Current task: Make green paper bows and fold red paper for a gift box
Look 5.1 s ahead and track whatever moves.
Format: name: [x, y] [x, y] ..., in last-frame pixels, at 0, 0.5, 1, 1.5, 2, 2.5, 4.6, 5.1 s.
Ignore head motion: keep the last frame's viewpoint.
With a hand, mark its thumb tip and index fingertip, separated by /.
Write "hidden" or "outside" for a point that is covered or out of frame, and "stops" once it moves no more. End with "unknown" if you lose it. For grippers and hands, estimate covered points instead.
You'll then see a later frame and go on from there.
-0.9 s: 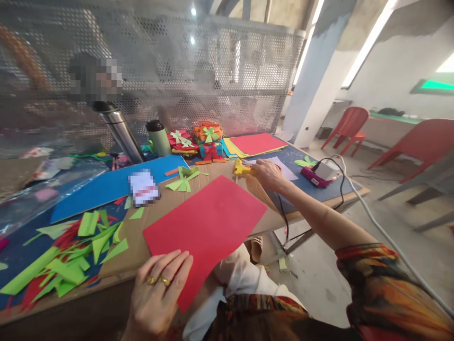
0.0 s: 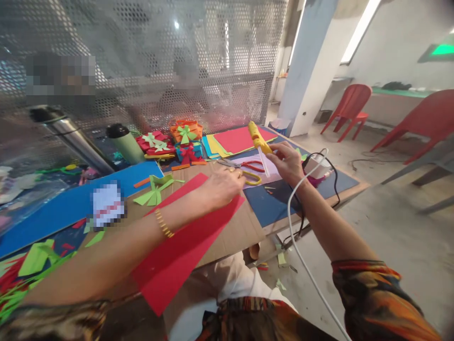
red paper sheet: [186, 239] [186, 239] [186, 239] [186, 239] [186, 239] [192, 227] [220, 308] [192, 179]
yellow hot glue gun: [259, 140] [265, 140] [264, 148] [260, 165] [259, 163] [265, 165] stops
scissors with red and yellow handles: [246, 171] [247, 171] [229, 158] [226, 165] stops
left hand: [239, 191]/[248, 183] [256, 172]/[258, 175] [247, 167]/[245, 166] [236, 165]/[233, 160] [145, 258]/[155, 242] [144, 287]/[170, 276] [118, 330]/[143, 306] [92, 150]/[136, 150]
right hand: [266, 152]/[263, 149] [273, 154]/[270, 151] [271, 155]/[270, 155] [273, 167]/[271, 169] [256, 181]/[255, 186] [198, 280]/[187, 250] unknown

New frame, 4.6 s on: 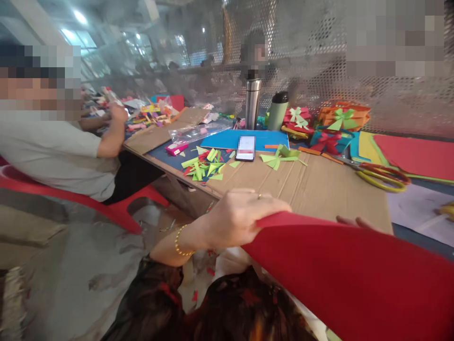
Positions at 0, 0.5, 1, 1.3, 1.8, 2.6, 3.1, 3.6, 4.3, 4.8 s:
red paper sheet: [351, 275] [373, 157] [319, 193] [297, 195] [303, 196] [295, 193] [296, 192] [297, 196] [300, 196] [302, 197]
left hand: [276, 211]/[287, 213] [343, 87]/[335, 105] [286, 214]/[298, 216] [276, 208]/[292, 215] [326, 218]/[332, 204] [293, 183]/[285, 186] [291, 181]/[286, 183] [293, 182]/[285, 182] [302, 182]/[287, 182] [302, 184]/[289, 183]

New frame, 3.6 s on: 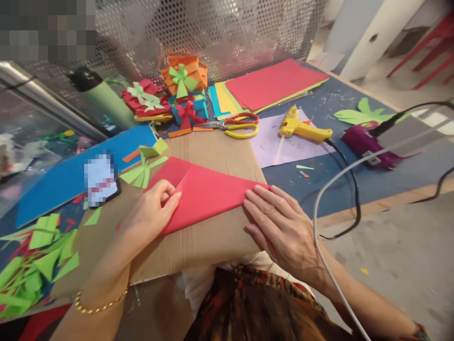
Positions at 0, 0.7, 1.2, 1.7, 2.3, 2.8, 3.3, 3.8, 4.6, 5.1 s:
left hand: [178, 193]/[172, 198] [182, 192]/[174, 197] [185, 193]/[176, 197] [184, 193]/[175, 198] [185, 192]/[174, 198] [184, 191]/[174, 198] [184, 193]/[175, 198] [183, 194]/[175, 201] [187, 193]/[200, 188] [216, 209]/[201, 195]
right hand: [249, 221]/[237, 201] [257, 218]/[250, 211] [256, 219]/[249, 198] [258, 218]/[251, 204] [262, 223]/[254, 207] [263, 227]/[256, 207] [262, 226]/[255, 208] [262, 224]/[255, 210] [265, 229]/[256, 210] [255, 231]/[253, 215]

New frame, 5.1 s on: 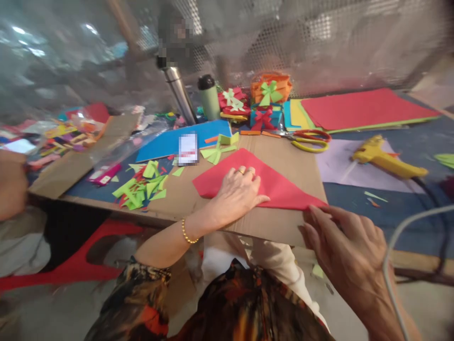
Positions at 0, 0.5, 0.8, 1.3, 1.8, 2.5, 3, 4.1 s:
red paper sheet: [261, 185] [260, 179] [260, 178] [257, 178] [252, 174] [253, 180] [253, 185] [251, 179]
left hand: [266, 197]/[254, 183] [260, 193]/[254, 180] [260, 193]/[254, 181] [265, 196]/[254, 182] [263, 197]/[261, 182] [271, 232]/[262, 193] [231, 229]/[224, 193] [271, 247]/[272, 200]
right hand: [306, 224]/[307, 211] [259, 237]/[268, 201] [284, 240]/[293, 205] [292, 227]/[294, 202] [264, 231]/[265, 194] [267, 236]/[267, 194] [269, 234]/[268, 196] [295, 238]/[301, 204]

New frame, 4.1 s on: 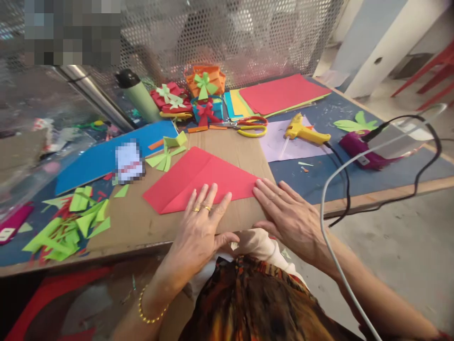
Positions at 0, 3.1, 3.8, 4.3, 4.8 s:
red paper sheet: [204, 180] [192, 191] [209, 187] stops
left hand: [238, 240]/[229, 195] [127, 199]/[148, 186] [173, 200]/[158, 219] [176, 197]/[164, 207] [179, 199]/[169, 203]
right hand: [254, 223]/[253, 190] [235, 177]/[224, 184] [235, 195]/[253, 205] [234, 186]/[253, 191] [236, 193]/[255, 195]

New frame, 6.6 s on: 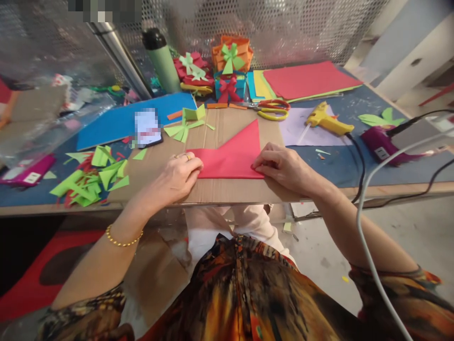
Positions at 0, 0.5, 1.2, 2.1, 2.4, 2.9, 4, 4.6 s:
red paper sheet: [231, 159] [232, 157] [236, 157] [226, 159] [225, 162] [211, 164] stops
scissors with red and yellow handles: [267, 109] [267, 109] [267, 109] [267, 109] [267, 109] [267, 109] [265, 109] [300, 136]
left hand: [200, 169]/[200, 175] [222, 172]/[205, 169] [222, 172]/[203, 167] [235, 185]/[230, 179] [227, 197]/[216, 177] [230, 206]/[215, 171] [227, 208]/[223, 171] [217, 215]/[214, 185]
right hand: [257, 166]/[254, 170] [259, 163]/[253, 169] [239, 197]/[241, 187] [235, 204]/[237, 186] [235, 208]/[235, 183] [232, 204]/[234, 184] [259, 110]/[264, 100] [285, 146]/[291, 126]

